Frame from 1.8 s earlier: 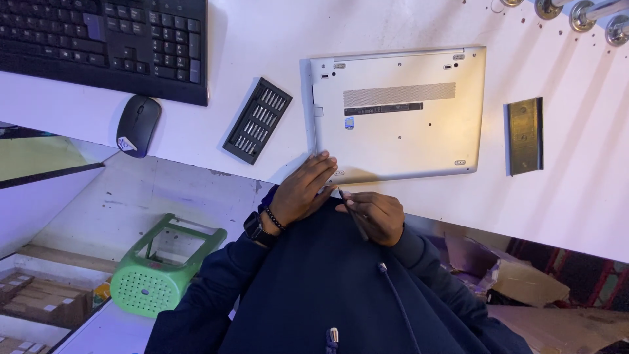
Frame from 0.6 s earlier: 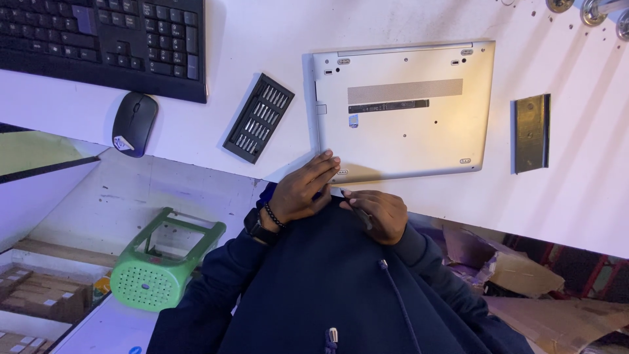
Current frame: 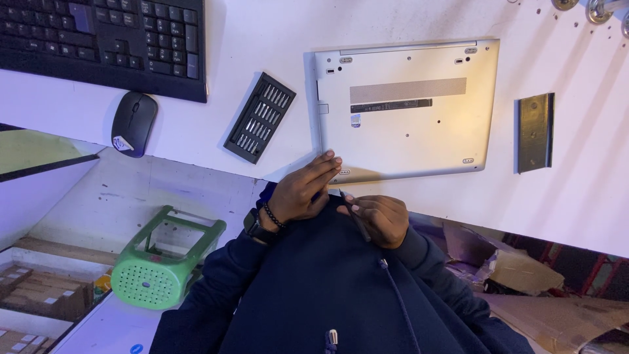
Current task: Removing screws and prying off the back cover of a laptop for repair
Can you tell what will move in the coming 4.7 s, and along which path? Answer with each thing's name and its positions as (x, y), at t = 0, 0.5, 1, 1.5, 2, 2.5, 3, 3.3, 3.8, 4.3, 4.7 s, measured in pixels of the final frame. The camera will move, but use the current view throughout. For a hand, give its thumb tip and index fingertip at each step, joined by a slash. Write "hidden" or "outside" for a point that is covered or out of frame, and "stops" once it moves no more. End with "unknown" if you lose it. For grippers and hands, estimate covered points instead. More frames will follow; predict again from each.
black precision screwdriver: (356, 216) (356, 212) (348, 208) (348, 208) (343, 211) (346, 213) (507, 167) (516, 128) (494, 134) (478, 161) (506, 144)
silver laptop back cover: (406, 112) (406, 112) (406, 112) (406, 112) (406, 112) (406, 112) (406, 112) (405, 118) (402, 115) (392, 136) (392, 142)
silver laptop: (406, 112) (406, 112) (406, 112) (406, 112) (406, 112) (406, 112) (406, 112) (405, 118) (402, 115) (392, 136) (392, 142)
left hand: (331, 186)/(342, 168) (332, 186)/(341, 168) (333, 185)/(340, 167) (334, 186)/(340, 168) (335, 220)/(347, 197) (356, 220)/(356, 209) (358, 170)/(352, 146) (372, 154)/(371, 138) (390, 107)/(378, 52) (383, 119)/(366, 74) (379, 99)/(366, 86)
right hand: (346, 205)/(352, 208) (346, 202)/(353, 204) (339, 197)/(347, 203) (339, 197)/(345, 202) (341, 198)/(336, 193) (341, 193)/(340, 190) (486, 147)/(494, 152) (498, 124)/(511, 116) (468, 133)/(486, 124) (452, 158)/(472, 150) (475, 149)/(501, 128)

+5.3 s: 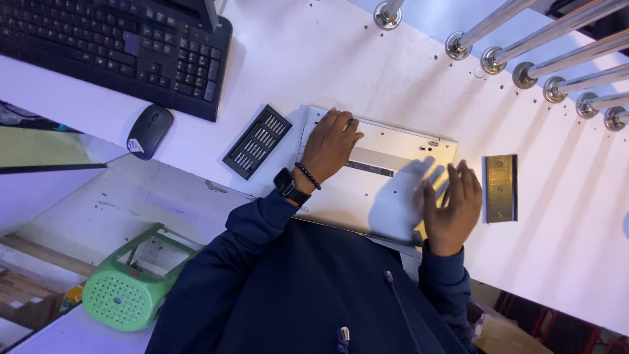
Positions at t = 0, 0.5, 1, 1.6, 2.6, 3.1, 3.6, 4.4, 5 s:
left hand: (363, 135)/(356, 121) (373, 126)/(357, 117) (377, 117)/(358, 123) (373, 123)/(357, 119) (376, 125)/(367, 118) (374, 126)/(367, 118) (374, 122)/(369, 117) (342, 124)/(332, 117) (352, 121)/(334, 105)
right hand: (427, 184)/(450, 166) (377, 139)/(388, 129) (368, 135)/(391, 126) (364, 138)/(388, 131) (357, 145)/(389, 131) (359, 146)/(391, 134) (363, 145)/(394, 131) (424, 152)/(450, 141) (431, 137)/(447, 144)

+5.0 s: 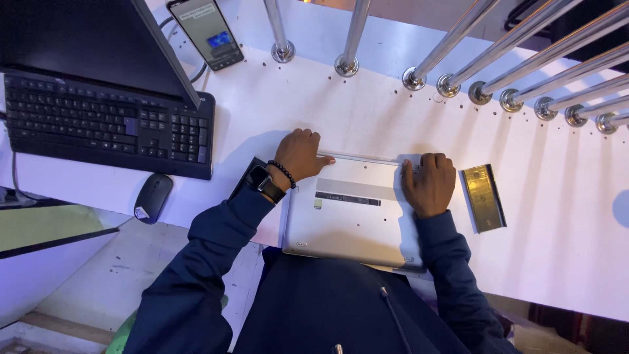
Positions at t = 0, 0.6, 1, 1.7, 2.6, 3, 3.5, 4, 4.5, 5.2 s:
left hand: (331, 159)/(313, 148) (337, 162)/(310, 150) (339, 161)/(312, 149) (324, 145)/(304, 149) (318, 153)/(294, 152) (321, 154)/(294, 152) (320, 154)/(300, 154) (318, 147)/(309, 155) (319, 145)/(308, 162) (307, 175)/(310, 162)
right hand: (406, 162)/(422, 166) (406, 158)/(419, 164) (409, 158)/(418, 162) (325, 164)/(332, 155) (310, 165)/(327, 157) (303, 170)/(328, 158) (299, 170)/(327, 160) (310, 163)/(328, 156) (406, 162)/(415, 157) (426, 177)/(436, 163)

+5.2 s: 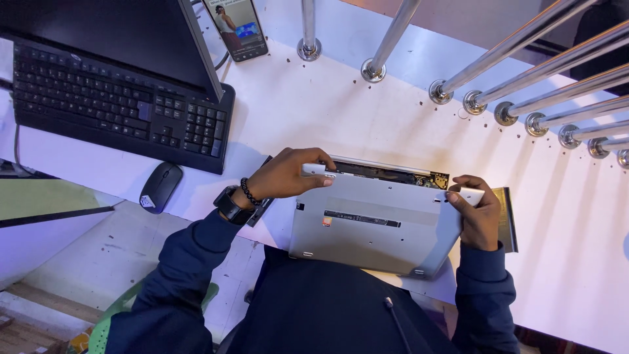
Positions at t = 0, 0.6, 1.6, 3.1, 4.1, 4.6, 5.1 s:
silver laptop back cover: (376, 221) (382, 222) (388, 282) (404, 262) (586, 334) (578, 314) (569, 289)
left hand: (329, 182)/(334, 168) (321, 184)/(320, 159) (280, 296)/(276, 296) outside (322, 237)/(303, 245) (320, 220)/(301, 231) (346, 226)/(351, 195)
right hand: (446, 194)/(457, 181) (465, 193)/(466, 197) (597, 313)/(507, 282) (473, 255)/(465, 244) (585, 339)/(597, 336) unknown

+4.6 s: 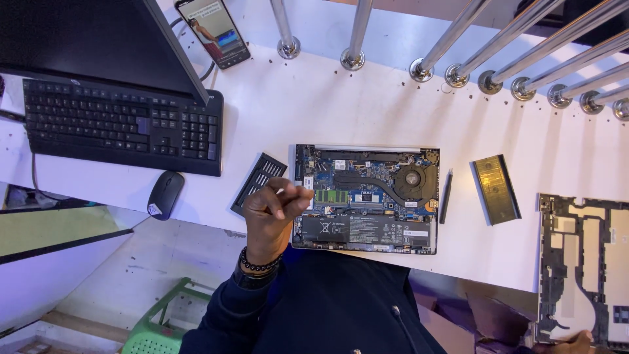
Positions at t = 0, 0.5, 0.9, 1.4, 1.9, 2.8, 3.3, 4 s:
black precision screwdriver: (446, 197) (446, 197) (438, 192) (454, 191) (397, 203) (399, 208) (395, 208) (406, 211)
silver laptop back cover: (591, 280) (574, 253) stops
left hand: (303, 204)/(285, 216) (328, 207)/(330, 177) (347, 214)/(349, 186) (349, 217)/(348, 194) (355, 237)/(356, 206) (354, 248)/(356, 211) (355, 233)/(356, 210) (358, 224)/(361, 205)

